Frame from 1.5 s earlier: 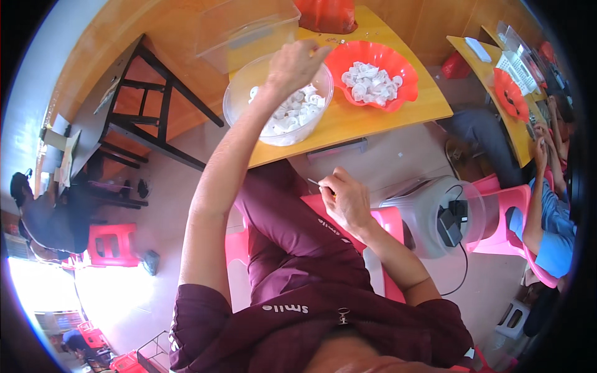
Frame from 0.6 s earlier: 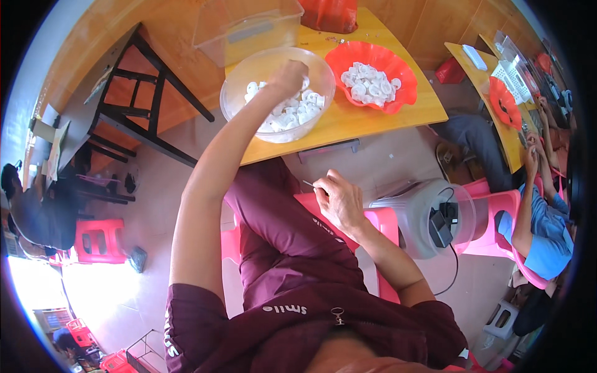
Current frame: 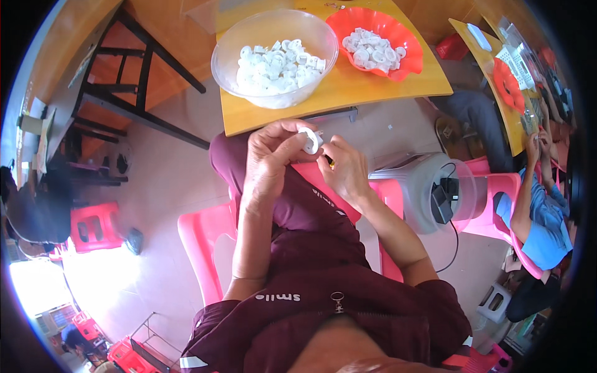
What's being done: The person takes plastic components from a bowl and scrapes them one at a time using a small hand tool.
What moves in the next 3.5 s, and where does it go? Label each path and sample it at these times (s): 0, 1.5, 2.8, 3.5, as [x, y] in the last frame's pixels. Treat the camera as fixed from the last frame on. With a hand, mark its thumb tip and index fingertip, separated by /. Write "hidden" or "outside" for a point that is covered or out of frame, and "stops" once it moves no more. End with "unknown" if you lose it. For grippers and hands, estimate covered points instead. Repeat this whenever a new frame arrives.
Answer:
small yellow-handled scraping tool: [328, 159] [352, 158] [347, 155] [346, 155]
round white plastic component: [310, 141] [335, 141] [319, 137] [320, 137]
left hand: [298, 131]/[306, 125] [328, 147]/[332, 127] [317, 148]/[316, 122] [311, 142]/[317, 122]
right hand: [325, 155]/[325, 157] [345, 137]/[344, 135] [336, 148]/[330, 135] [335, 148]/[327, 136]

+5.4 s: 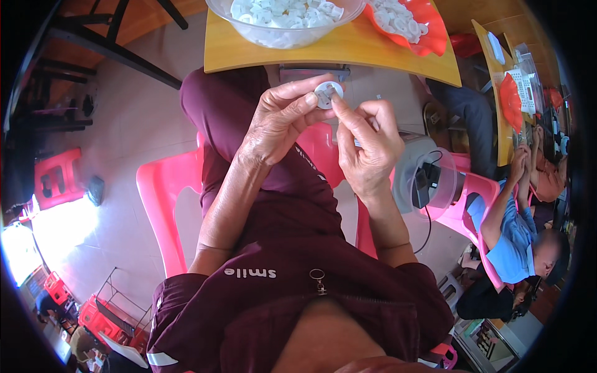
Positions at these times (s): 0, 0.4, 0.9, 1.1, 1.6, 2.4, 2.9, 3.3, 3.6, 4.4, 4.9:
small yellow-handled scraping tool: [347, 117] [341, 116] [337, 114] [343, 116] [348, 113] [324, 117] [320, 123] [318, 123] [319, 119] [316, 120] [326, 120]
round white plastic component: [328, 94] [325, 93] [322, 88] [317, 86] [311, 94] [302, 104] [306, 110] [306, 113] [306, 109] [304, 108] [305, 103]
left hand: [313, 95]/[327, 75] [316, 96]/[325, 77] [318, 94]/[323, 75] [304, 83]/[317, 69] [289, 71]/[327, 87] [291, 74]/[309, 107] [297, 81]/[305, 110] [297, 85]/[302, 111] [292, 81]/[306, 107] [290, 83]/[301, 104] [287, 74]/[305, 108]
right hand: [340, 120]/[338, 98] [336, 120]/[331, 100] [334, 121]/[328, 99] [348, 120]/[335, 98] [346, 114]/[342, 94] [328, 125]/[322, 112] [324, 132]/[319, 119] [321, 133]/[317, 122] [323, 131]/[318, 116] [322, 127]/[313, 116] [322, 125]/[318, 111]

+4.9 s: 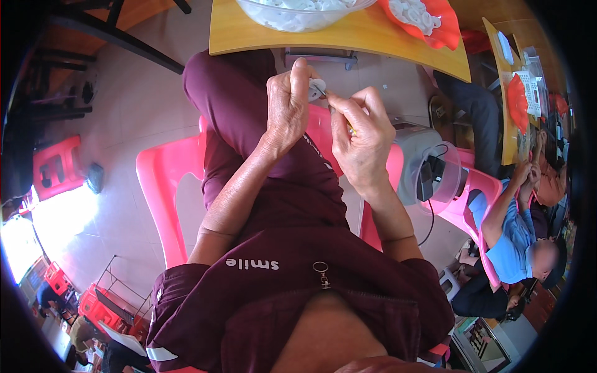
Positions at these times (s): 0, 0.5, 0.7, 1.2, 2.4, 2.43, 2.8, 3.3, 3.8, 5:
small yellow-handled scraping tool: [338, 106] [332, 102] [331, 103] [328, 101] [328, 101] [329, 100] [371, 106] [392, 99] [400, 100] [355, 100]
round white plastic component: [316, 89] [317, 89] [317, 90] [314, 89] [314, 89] [313, 87] [331, 83] [375, 83] [381, 82] [337, 76]
left hand: [298, 57]/[315, 93] [307, 68]/[311, 84] [306, 67]/[312, 85] [299, 56]/[313, 93] [304, 60]/[315, 86] [305, 59]/[315, 85] [313, 59]/[344, 76] [351, 64]/[378, 65] [352, 68]/[380, 65] [323, 82]/[333, 58]
right hand: [333, 112]/[330, 97] [339, 108]/[329, 95] [338, 110]/[327, 95] [335, 108]/[326, 99] [334, 107]/[326, 98] [335, 105]/[328, 95] [358, 95]/[361, 81] [388, 98]/[397, 85] [397, 96]/[405, 83] [353, 104]/[347, 78]

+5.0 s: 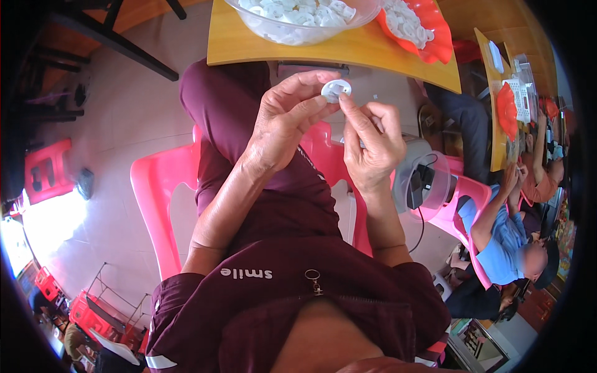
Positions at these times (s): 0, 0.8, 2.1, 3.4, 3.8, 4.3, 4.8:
left hand: [322, 98]/[333, 74] [329, 99]/[340, 76] [330, 95]/[332, 73] [336, 99]/[340, 85] [334, 99]/[339, 87] [330, 98]/[338, 84] [317, 84]/[334, 76]
right hand: [350, 118]/[346, 94] [340, 121]/[340, 99] [346, 118]/[347, 98] [345, 115]/[346, 107] [343, 114]/[342, 110] [343, 110]/[347, 110] [345, 112]/[350, 109]

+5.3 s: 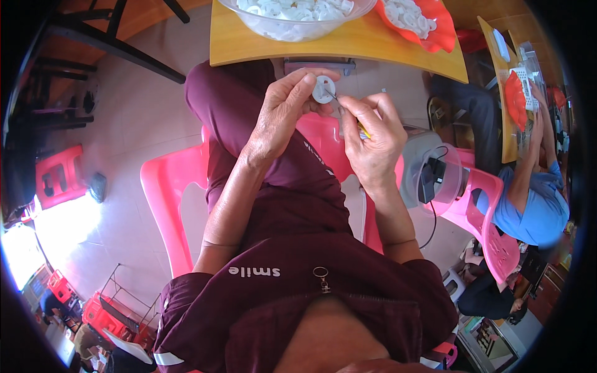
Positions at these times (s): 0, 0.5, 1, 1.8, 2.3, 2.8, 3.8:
small yellow-handled scraping tool: [349, 112] [345, 115] [332, 115] [364, 113] [358, 109] [348, 115] [353, 123]
round white plastic component: [323, 90] [313, 94] [317, 98] [318, 99] hidden hidden [326, 103]
left hand: [310, 71]/[334, 77] [306, 66]/[327, 99] [318, 73]/[321, 102] [316, 71]/[331, 98] [335, 84]/[334, 86] [330, 88]/[327, 87] [318, 73]/[334, 87]
right hand: [345, 107]/[345, 97] [338, 112]/[338, 102] [332, 118]/[328, 105] [337, 108]/[343, 93] [332, 107]/[340, 102] [330, 105]/[332, 100] [336, 110]/[335, 97]

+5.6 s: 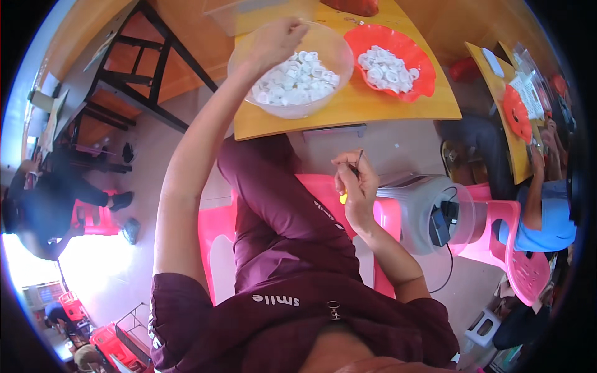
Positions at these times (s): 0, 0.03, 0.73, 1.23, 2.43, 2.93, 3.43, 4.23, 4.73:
small yellow-handled scraping tool: [354, 174] [352, 174] [336, 169] [335, 171] [361, 177] [360, 172] [343, 176] [336, 178] [334, 177]
round white plastic component: hidden hidden hidden [271, 38] [330, 168] [326, 172] [313, 160] stops
left hand: [310, 28]/[303, 31] [296, 29]/[291, 33] [277, 59]/[285, 56] [268, 37]/[270, 33] [318, 170]/[326, 155] [311, 166]/[323, 155] [299, 165]/[309, 146] [305, 169]/[308, 149] [305, 171]/[307, 150]
right hand: [339, 164]/[334, 162] [338, 164]/[333, 163] [327, 163]/[316, 162] [325, 165]/[314, 160] [340, 165]/[332, 152] [341, 162]/[335, 150] [333, 172]/[329, 154] [328, 176]/[321, 159] [325, 177]/[320, 160]

